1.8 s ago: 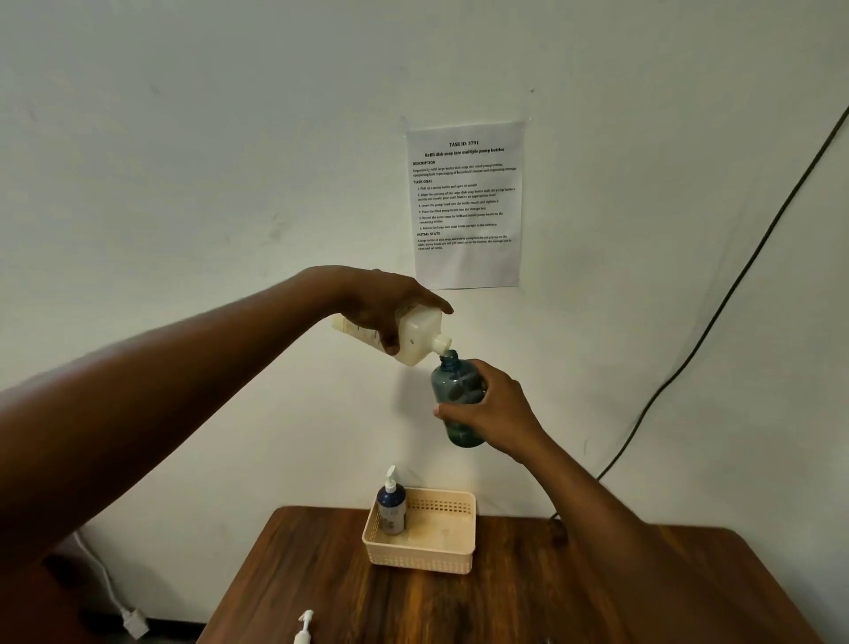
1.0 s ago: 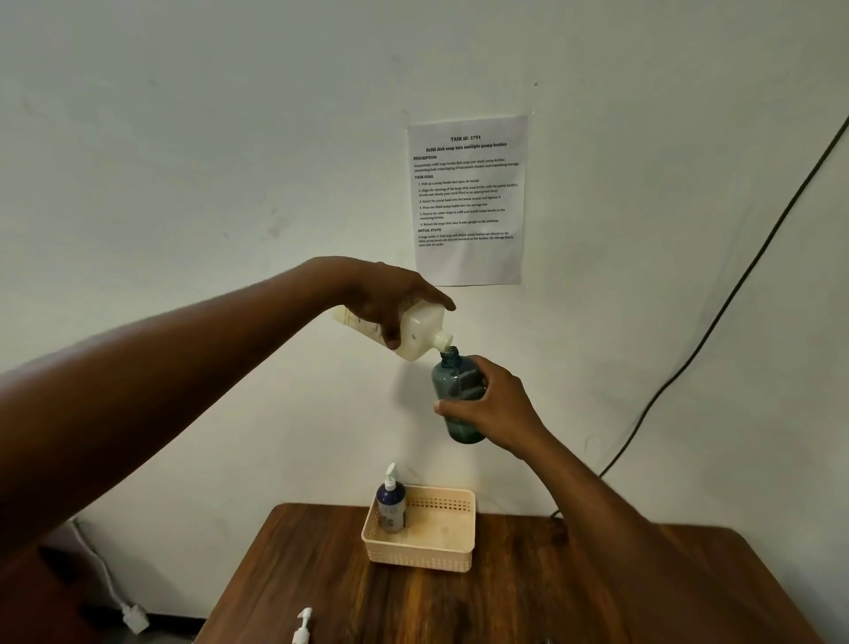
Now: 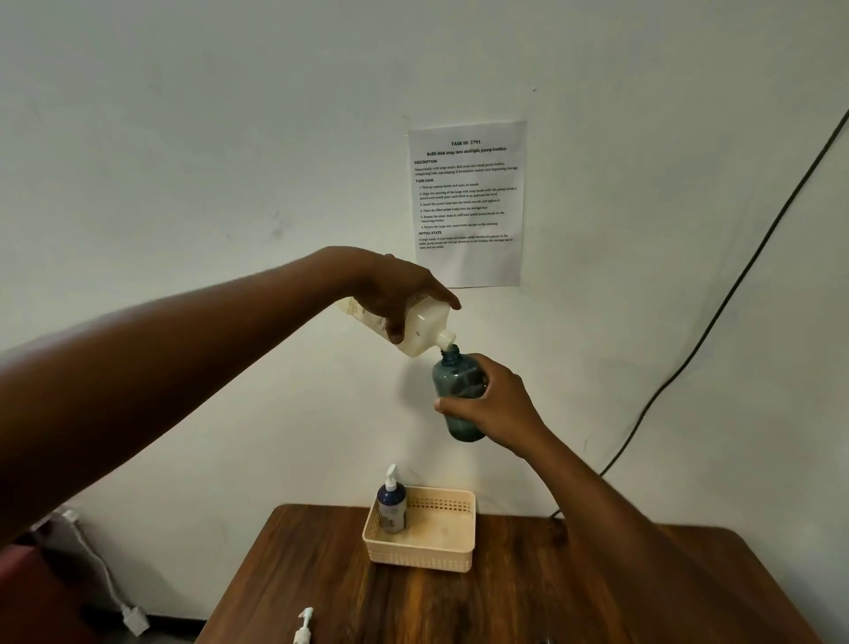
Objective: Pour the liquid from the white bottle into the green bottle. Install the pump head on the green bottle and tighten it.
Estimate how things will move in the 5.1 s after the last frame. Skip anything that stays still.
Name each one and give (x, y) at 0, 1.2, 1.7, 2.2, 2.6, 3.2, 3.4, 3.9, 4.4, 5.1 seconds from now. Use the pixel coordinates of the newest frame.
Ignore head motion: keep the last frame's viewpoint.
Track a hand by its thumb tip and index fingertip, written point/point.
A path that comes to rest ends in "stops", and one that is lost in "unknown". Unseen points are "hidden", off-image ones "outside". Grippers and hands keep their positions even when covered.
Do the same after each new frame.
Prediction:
large white rectangular bottle: (405, 319) (411, 315) (412, 317) (380, 338) (337, 388) (305, 566) (309, 598) (314, 632) stops
green bottle: (462, 394) (456, 395) (456, 395) (441, 400) (406, 416) (368, 490) (359, 501) (348, 525) (400, 522) (592, 566)
left hand: (392, 341)/(453, 304) (394, 328)/(459, 300) (397, 328)/(461, 299) (378, 356)/(430, 311) (352, 406)/(367, 355) (308, 583)/(308, 528) (310, 613)/(310, 559) outside/(310, 600) (350, 578)/(337, 539) (540, 636)/(527, 602)
right hand: (434, 399)/(455, 358) (431, 400)/(450, 359) (430, 399)/(449, 359) (414, 406)/(437, 364) (381, 425)/(402, 387) (342, 506)/(367, 461) (333, 518)/(358, 474) (324, 544)/(350, 498) (373, 538)/(400, 495) (562, 579)/(586, 540)

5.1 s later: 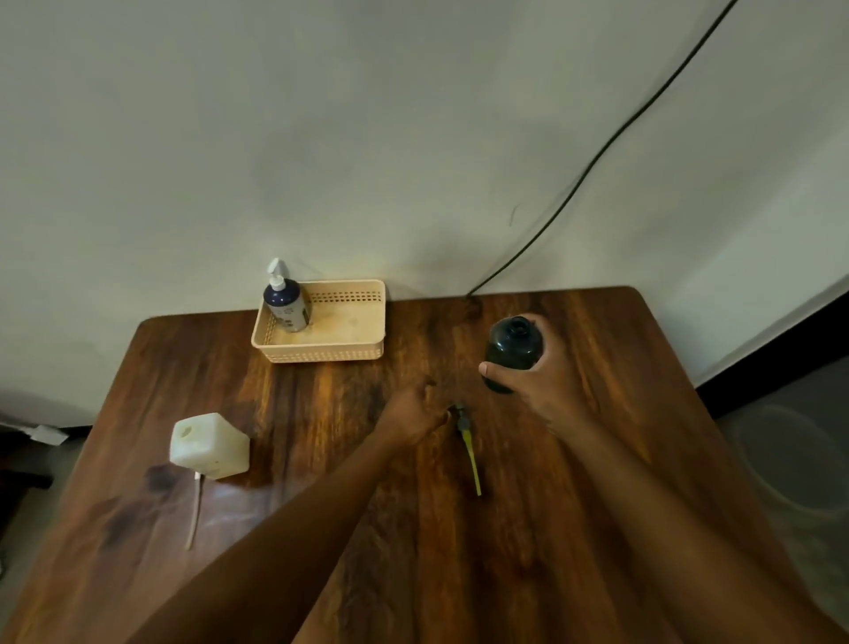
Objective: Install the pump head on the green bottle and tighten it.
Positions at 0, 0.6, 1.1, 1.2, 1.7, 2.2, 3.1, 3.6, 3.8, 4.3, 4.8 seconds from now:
green bottle: (512, 352) (528, 360) (456, 322) (422, 312) (233, 273) (150, 234) (153, 143) (175, 133) (180, 117) (185, 107) (189, 97)
dark green pump head: (463, 422) (466, 460) (369, 342) (328, 313) (60, 157) outside outside outside outside outside outside
left hand: (450, 410)/(439, 382) (469, 410)/(470, 408) (379, 350)/(374, 329) (344, 325)/(335, 304) (118, 168)/(91, 131) outside outside outside outside outside outside
right hand: (478, 369)/(508, 325) (498, 373)/(525, 330) (424, 339)/(453, 287) (388, 332)/(418, 277) (186, 297)/(226, 221) (81, 249)/(135, 169) (49, 121)/(134, 56) (81, 109)/(144, 30) (89, 95)/(159, 19) (81, 85)/(166, 9) (82, 71)/outside

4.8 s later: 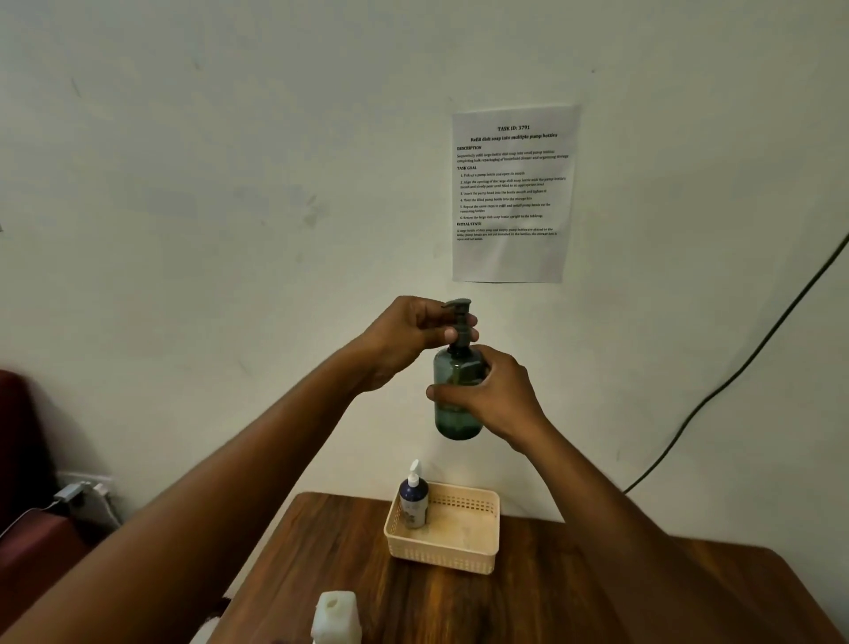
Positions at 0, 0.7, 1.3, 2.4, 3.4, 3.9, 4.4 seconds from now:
green bottle: (459, 393) (466, 386) (470, 380) (474, 378) (478, 372) (482, 367) (479, 365)
dark green pump head: (460, 324) (464, 312) (468, 304) (473, 298) (477, 290) (472, 280) (475, 276)
left hand: (454, 337)/(469, 326) (469, 325)/(477, 320) (478, 311)/(478, 307) (490, 313)/(482, 305) (486, 307)/(479, 293) (486, 292)/(478, 291) (490, 285)/(484, 288)
right hand: (429, 386)/(455, 352) (435, 379)/(461, 345) (439, 372)/(466, 337) (443, 369)/(469, 334) (446, 363)/(469, 328) (449, 358)/(473, 319) (445, 355)/(469, 314)

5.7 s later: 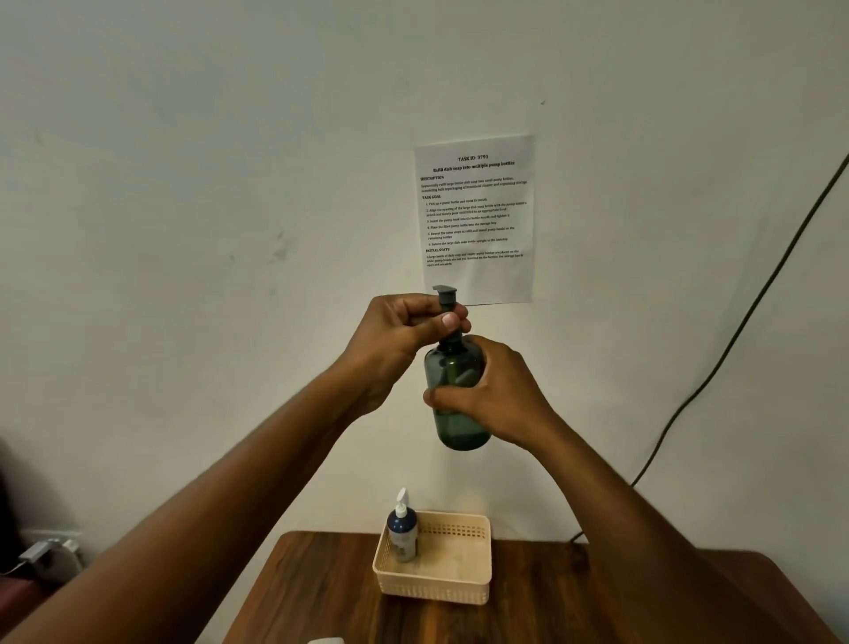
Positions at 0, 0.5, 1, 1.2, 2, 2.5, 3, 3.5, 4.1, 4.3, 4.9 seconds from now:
green bottle: (458, 394) (459, 386) (461, 380) (463, 391) (465, 385) (462, 385) (462, 399) (456, 396) (438, 453) (436, 479) (435, 528)
dark green pump head: (448, 307) (450, 293) (451, 290) (450, 303) (461, 297) (458, 295) (459, 305) (451, 332) (436, 418) (437, 447) (439, 509)
left hand: (450, 321)/(458, 313) (462, 300)/(476, 306) (465, 296)/(473, 284) (460, 323)/(470, 289) (456, 309)/(450, 257) (462, 312)/(463, 254) (469, 325)/(469, 308) (417, 333)/(400, 293) (397, 427)/(379, 391) (393, 454)/(380, 422) (384, 502)/(372, 472)
right hand: (420, 389)/(441, 344) (420, 377)/(444, 338) (421, 371)/(445, 333) (425, 384)/(445, 346) (428, 373)/(450, 334) (426, 373)/(447, 329) (425, 388)/(445, 340) (421, 388)/(444, 357) (413, 460)/(435, 425) (412, 485)/(436, 452) (419, 543)/(437, 507)

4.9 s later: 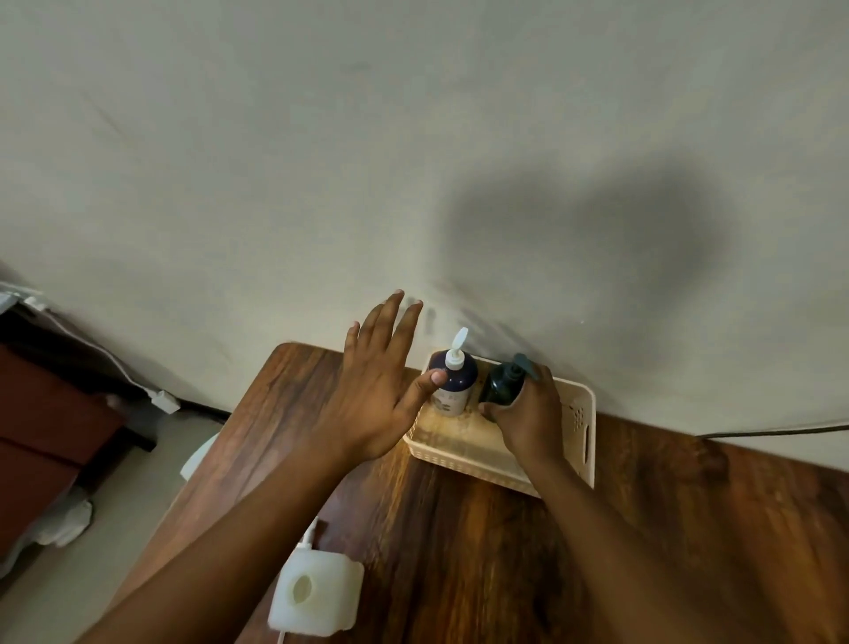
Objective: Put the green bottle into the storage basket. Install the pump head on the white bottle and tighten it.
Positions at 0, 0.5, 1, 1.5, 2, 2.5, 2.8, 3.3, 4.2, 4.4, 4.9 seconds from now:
large white rectangular bottle: (317, 592) (317, 592) (317, 592) (317, 592) (310, 595) (363, 597) (465, 583) outside hidden hidden hidden
white pump head with long tube: (308, 536) (308, 536) (308, 536) (308, 536) (300, 560) (325, 540) (357, 497) (617, 298) hidden hidden hidden
left hand: (438, 365)/(418, 300) (432, 382)/(409, 319) (349, 427)/(319, 355) (289, 491)/(260, 436) (315, 536)/(294, 517) (331, 558)/(320, 517) (367, 514)/(356, 525) (672, 321)/(613, 340) unknown
right hand: (477, 408)/(515, 361) (470, 401)/(516, 361) (412, 450)/(475, 362) (295, 613)/(344, 480) outside/(325, 537) outside/(379, 542) (448, 625)/(485, 511) outside unknown

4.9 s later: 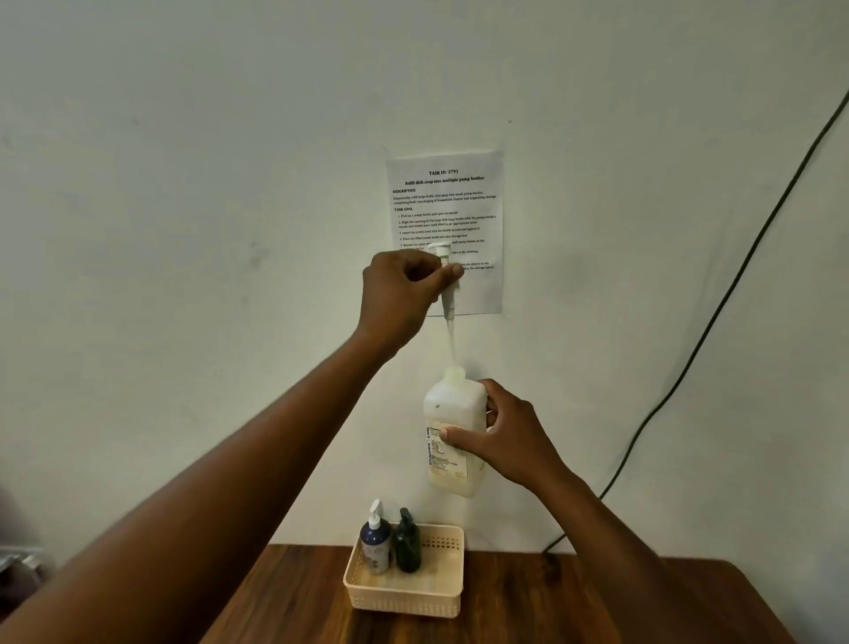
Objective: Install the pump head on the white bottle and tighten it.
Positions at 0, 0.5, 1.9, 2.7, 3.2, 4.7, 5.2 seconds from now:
large white rectangular bottle: (455, 434) (458, 417) (460, 406) (462, 401) (465, 398) (504, 428) (515, 476)
white pump head with long tube: (446, 272) (455, 319) (457, 316) (462, 304) (469, 298) (507, 361) (514, 428)
left hand: (457, 265)/(448, 280) (468, 317)/(462, 326) (465, 328)/(455, 322) (471, 317)/(477, 311) (476, 310)/(478, 298) (470, 382)/(448, 329) (484, 444)/(465, 403)
right hand: (442, 431)/(461, 389) (443, 408)/(466, 375) (440, 389)/(468, 361) (448, 382)/(468, 353) (452, 377)/(472, 348) (492, 421)/(511, 392) (503, 476)/(519, 447)

